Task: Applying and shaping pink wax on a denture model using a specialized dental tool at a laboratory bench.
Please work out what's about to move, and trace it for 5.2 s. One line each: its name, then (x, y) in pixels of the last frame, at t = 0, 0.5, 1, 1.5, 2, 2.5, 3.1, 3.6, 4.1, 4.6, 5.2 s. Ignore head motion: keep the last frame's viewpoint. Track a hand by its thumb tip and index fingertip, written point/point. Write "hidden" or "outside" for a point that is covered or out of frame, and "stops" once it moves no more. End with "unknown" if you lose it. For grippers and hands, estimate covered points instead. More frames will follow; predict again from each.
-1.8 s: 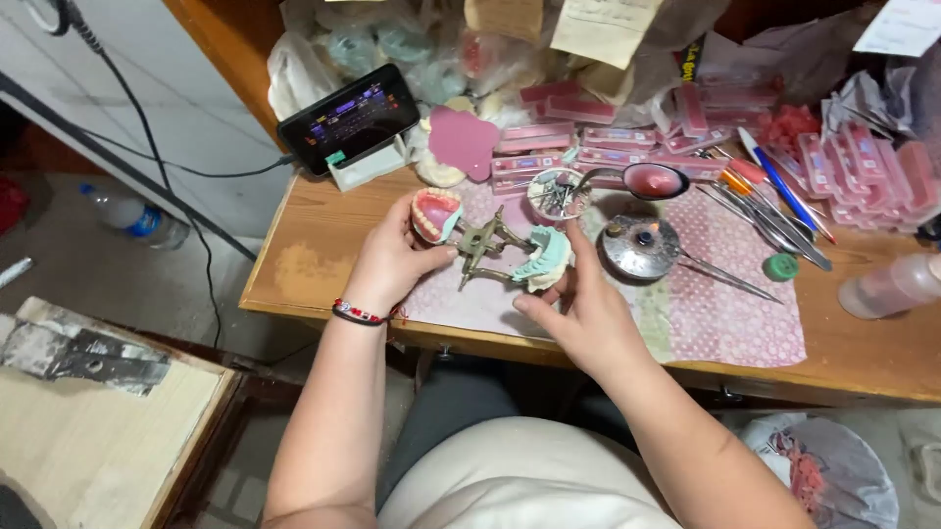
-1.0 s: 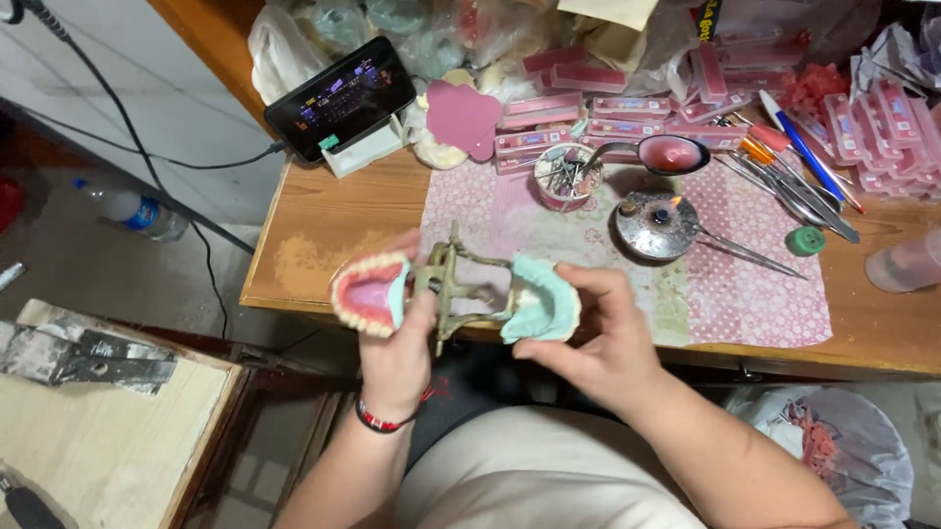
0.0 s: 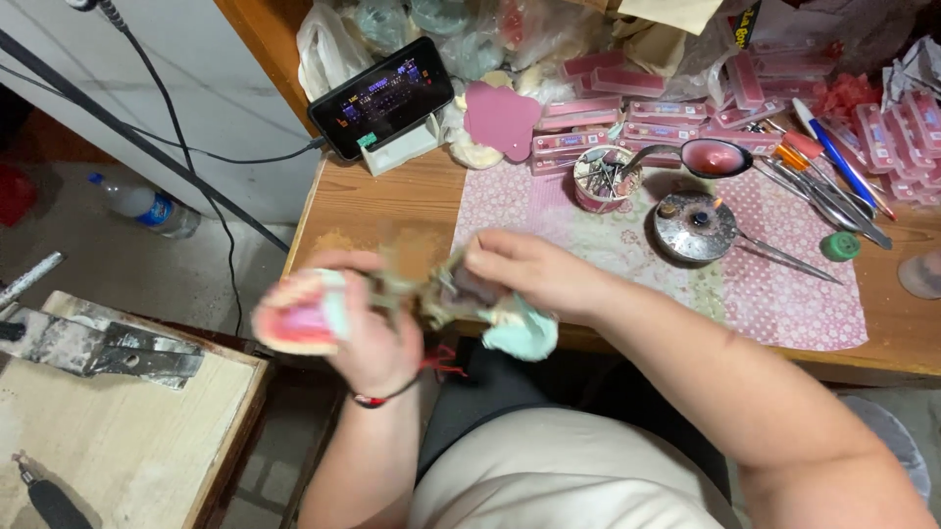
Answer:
pink wax denture model on upper articulator arm: (306, 313) (363, 287) (608, 308) (619, 295) (607, 249) (601, 245) (602, 232) (602, 245) (606, 255) (601, 251) (590, 239)
teal dental cast on lower articulator frame: (503, 316) (430, 217) stops
slim metal wax spatula: (787, 260) (787, 260) (787, 260) (800, 258) (796, 259) (790, 280) (779, 242) stops
left hand: (383, 289)/(370, 280) (400, 323)/(383, 261) (629, 333)/(617, 268) (641, 339)/(623, 271) (621, 279)/(604, 220) (612, 272)/(596, 212) (618, 261)/(603, 201) (610, 267)/(603, 217) (628, 282)/(608, 226) (644, 293)/(616, 227) (622, 280)/(593, 216)
right hand: (464, 259)/(472, 283) (423, 165)/(432, 140) (658, 253)/(646, 259) (797, 261)/(820, 253) (839, 280)/(782, 266) (821, 297)/(777, 279) (783, 236)/(759, 229) (794, 242)/(769, 238) (794, 240)/(768, 236) (798, 238)/(772, 234) (810, 236)/(775, 235)

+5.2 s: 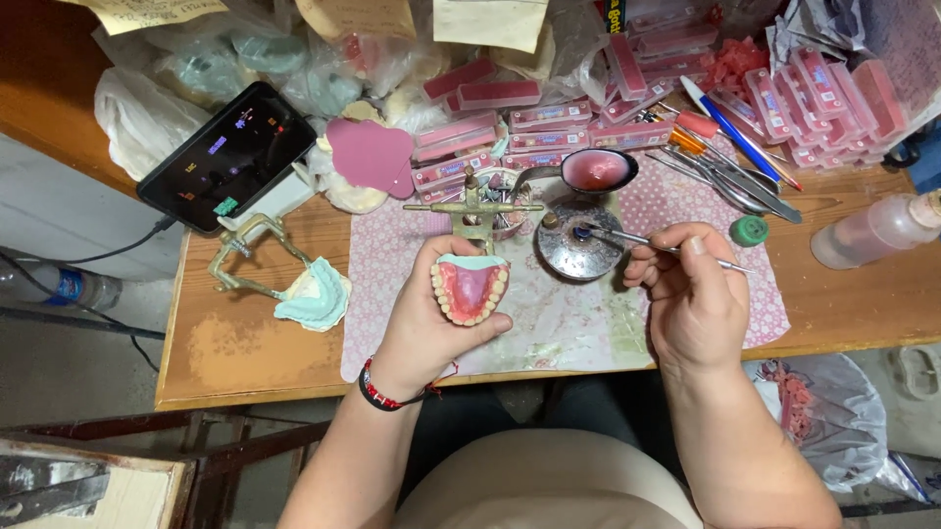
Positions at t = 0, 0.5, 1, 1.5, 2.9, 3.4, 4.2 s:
pink wax denture model on upper articulator arm: (469, 285) (467, 284) (474, 307) (461, 310) (474, 329) stops
slim metal wax spatula: (666, 248) (667, 249) (667, 248) (665, 247) (597, 334) (612, 364) (606, 339)
left hand: (510, 325)/(469, 258) (509, 325)/(469, 257) (517, 337)/(471, 278) (506, 349)/(465, 283) (513, 363)/(479, 297) stops
right hand: (693, 241)/(662, 242) (694, 241)/(661, 243) (695, 239)/(661, 241) (695, 240)/(664, 241) (624, 333)/(580, 334) (629, 369)/(589, 360) (619, 342)/(580, 342)

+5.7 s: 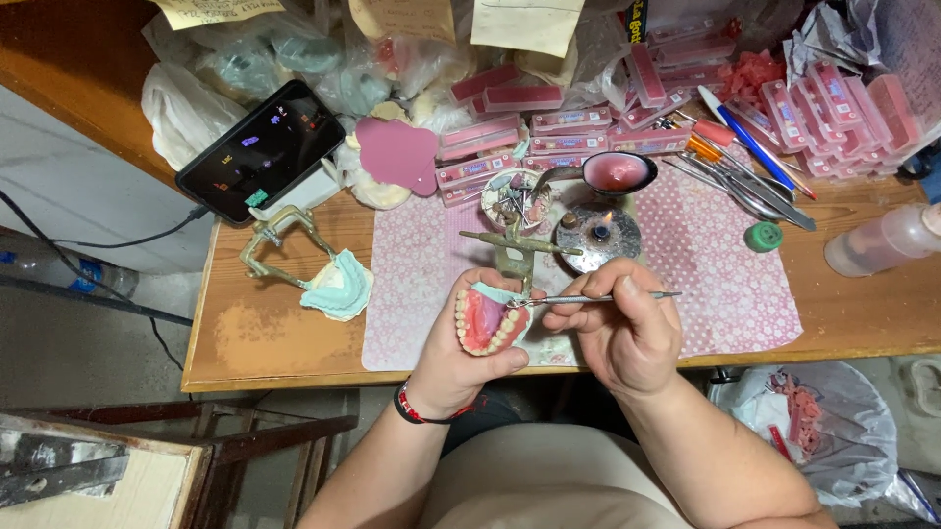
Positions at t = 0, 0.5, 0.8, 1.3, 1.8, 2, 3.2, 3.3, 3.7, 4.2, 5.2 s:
pink wax denture model on upper articulator arm: (491, 313) (485, 310) (480, 302) (482, 307) (482, 305) (483, 304) (483, 307) (483, 308) (508, 295) (514, 286) (514, 285)
slim metal wax spatula: (598, 298) (590, 294) (635, 279) (682, 245) (684, 248) (687, 250) (645, 346) (685, 295) (685, 245) stops
left hand: (531, 360)/(500, 286) (524, 355)/(493, 280) (522, 347)/(489, 279) (528, 350)/(485, 281) (526, 347)/(484, 276) (526, 348)/(485, 277) (525, 353)/(488, 279) (524, 354)/(487, 278) (523, 329)/(497, 265) (515, 308)/(505, 256) (511, 312)/(507, 252)
right hand: (626, 285)/(595, 293) (619, 280)/(591, 287) (675, 267)/(636, 270) (713, 233)/(681, 235) (712, 234)/(681, 238) (712, 236)/(681, 240) (670, 363)/(625, 342) (713, 288)/(659, 291) (707, 236)/(678, 234) stops

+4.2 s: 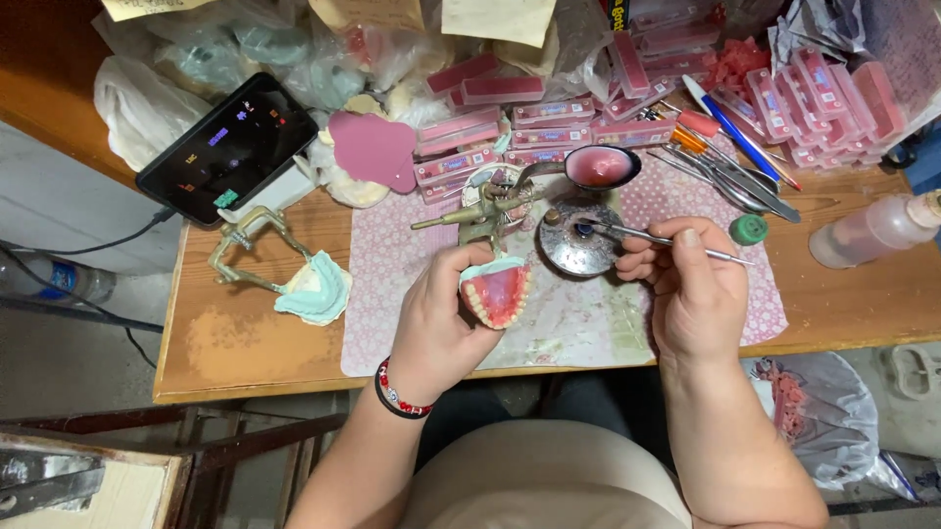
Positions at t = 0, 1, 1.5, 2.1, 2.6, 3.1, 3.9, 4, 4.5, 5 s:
slim metal wax spatula: (670, 244) (672, 246) (671, 245) (670, 244) (670, 243) (671, 244) (671, 244) (672, 244) (675, 252) (611, 300)
right hand: (689, 234)/(660, 232) (693, 239)/(666, 236) (692, 237)/(665, 234) (691, 236)/(664, 233) (694, 236)/(666, 233) (693, 236)/(666, 233) (692, 237)/(665, 233) (691, 236)/(667, 233) (689, 245)/(661, 239) (619, 306)/(591, 297)

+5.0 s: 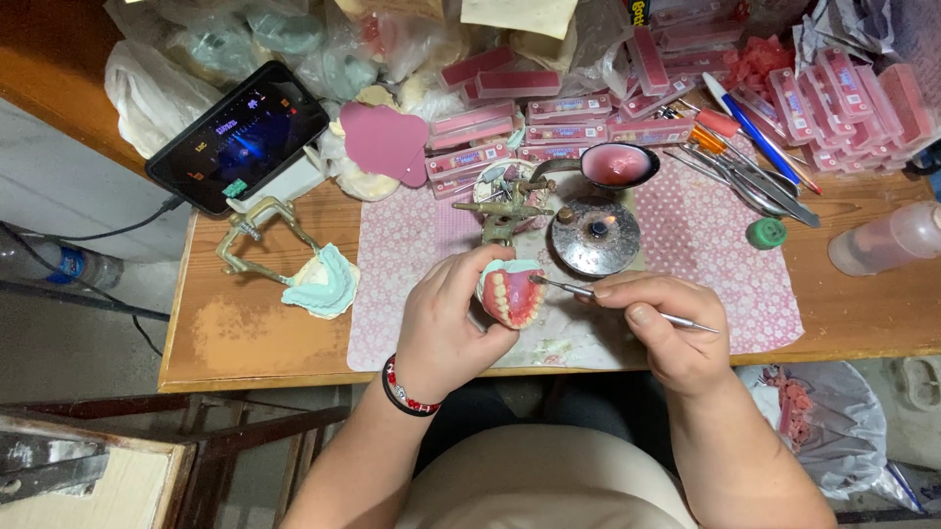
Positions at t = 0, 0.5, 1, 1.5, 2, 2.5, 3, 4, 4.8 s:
slim metal wax spatula: (625, 304) (627, 311) (634, 300) (633, 305) (692, 246) (705, 206) (676, 253) (634, 291) (710, 207)
right hand: (634, 310)/(604, 300) (633, 316)/(602, 308) (639, 308)/(610, 297) (638, 314)/(612, 301) (710, 242)/(680, 237) (723, 198)/(700, 192) (700, 245)/(666, 243) (645, 295)/(622, 285) (719, 194)/(698, 194)

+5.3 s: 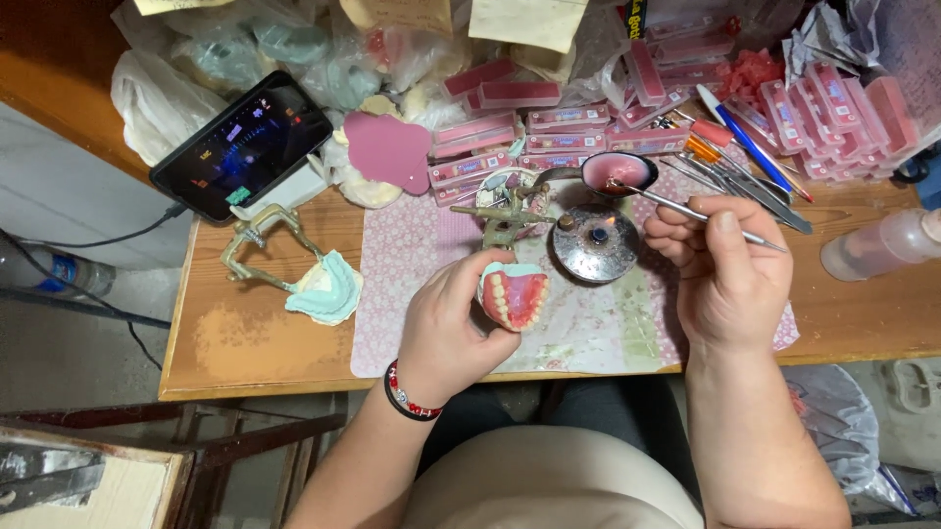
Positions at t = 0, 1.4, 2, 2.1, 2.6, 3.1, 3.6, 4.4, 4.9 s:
slim metal wax spatula: (697, 216) (696, 246) (696, 251) (696, 250) (698, 250) (698, 251) (698, 251) (642, 302) (637, 304)
right hand: (718, 213)/(699, 208) (699, 230)/(686, 237) (700, 238)/(685, 240) (698, 238)/(684, 239) (701, 237)/(686, 240) (700, 237)/(687, 240) (702, 238)/(684, 240) (644, 308)/(609, 297) (636, 310)/(609, 299)

